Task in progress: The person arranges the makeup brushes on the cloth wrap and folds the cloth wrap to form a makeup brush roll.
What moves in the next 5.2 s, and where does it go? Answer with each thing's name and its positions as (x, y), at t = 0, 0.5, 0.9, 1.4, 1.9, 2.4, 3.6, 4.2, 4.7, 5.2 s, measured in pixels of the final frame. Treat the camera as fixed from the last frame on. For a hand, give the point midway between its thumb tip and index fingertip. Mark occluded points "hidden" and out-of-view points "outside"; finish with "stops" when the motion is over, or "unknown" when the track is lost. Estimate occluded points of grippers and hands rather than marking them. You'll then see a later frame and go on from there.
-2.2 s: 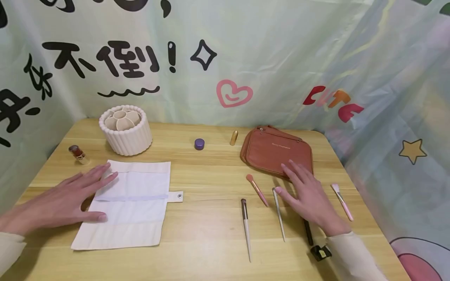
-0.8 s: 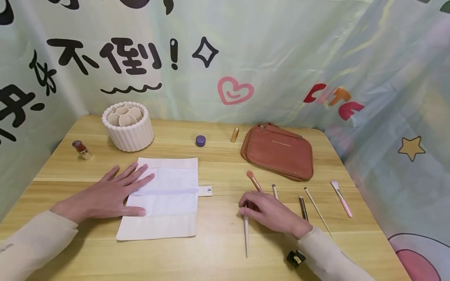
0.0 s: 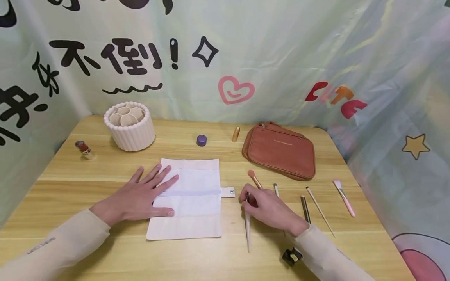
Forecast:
white brush with dark ferrule: (247, 222) (246, 209) (230, 193) (210, 170) (186, 162) (176, 164) (172, 195) (170, 197) stops
right hand: (247, 205) (248, 186) (235, 176) (215, 155) (193, 149) (180, 152) (179, 184) (176, 178) (176, 184) (206, 171)

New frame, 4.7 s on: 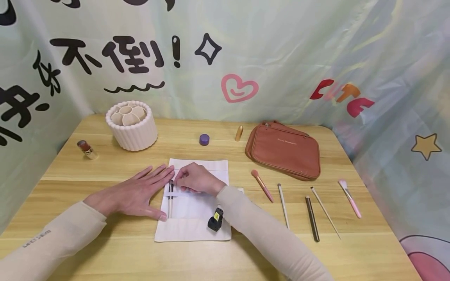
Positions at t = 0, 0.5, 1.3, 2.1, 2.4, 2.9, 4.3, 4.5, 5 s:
rose-gold and pink brush: (263, 186) (263, 186) (263, 186) (263, 191) (257, 182) (225, 170) (186, 190) (185, 200) (186, 204)
right hand: (179, 184) (209, 171) (260, 172) (256, 181) (253, 171) (222, 156) (188, 177) (189, 185) (188, 190)

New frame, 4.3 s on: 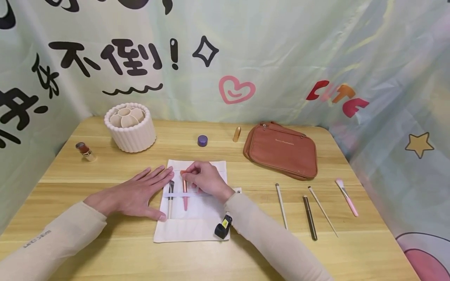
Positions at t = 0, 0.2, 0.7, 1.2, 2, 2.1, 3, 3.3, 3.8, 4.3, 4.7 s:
rose-gold and pink brush: (185, 190) (184, 201) (184, 205) stops
right hand: (186, 177) (187, 185) (187, 191) (187, 195) (242, 181) (252, 181) (286, 191) (280, 192) (277, 192) (273, 195) (268, 192)

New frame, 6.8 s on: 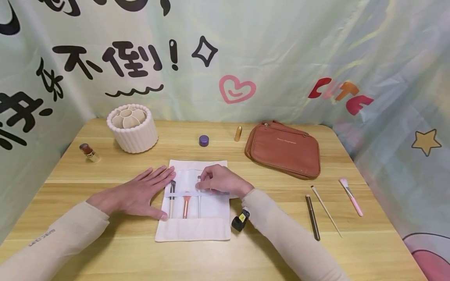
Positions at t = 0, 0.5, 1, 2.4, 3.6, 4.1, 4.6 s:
black makeup brush: (313, 218) (313, 218) (313, 218) (313, 219) (276, 195) (230, 172) (211, 168)
right hand: (202, 186) (202, 186) (216, 176) (315, 204) (276, 182) (236, 160) (218, 155)

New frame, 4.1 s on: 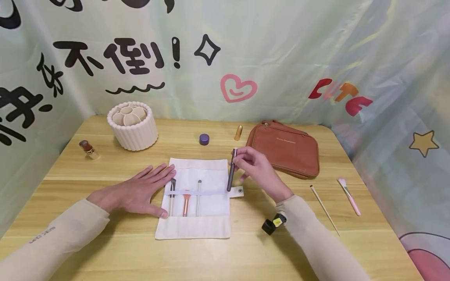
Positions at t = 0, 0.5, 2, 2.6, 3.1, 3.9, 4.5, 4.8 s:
black makeup brush: (232, 170) (213, 167) (209, 203) stops
thin white makeup brush: (325, 209) (325, 209) (325, 209) (325, 209) (325, 209) (330, 206) (330, 203) (319, 185)
right hand: (237, 158) (219, 154) (207, 189) (269, 177) (318, 188) (326, 202) (323, 192) (312, 175)

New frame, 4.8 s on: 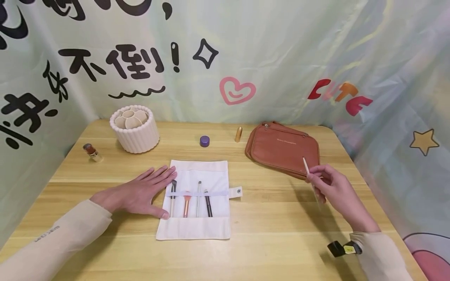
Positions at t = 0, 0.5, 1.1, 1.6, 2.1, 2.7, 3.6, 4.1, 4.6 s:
thin white makeup brush: (312, 183) (268, 160) (219, 164) (217, 182) (218, 195) (217, 200) stops
right hand: (312, 176) (271, 152) (225, 157) (220, 174) (221, 186) (216, 181) (233, 181) (315, 172) (358, 180)

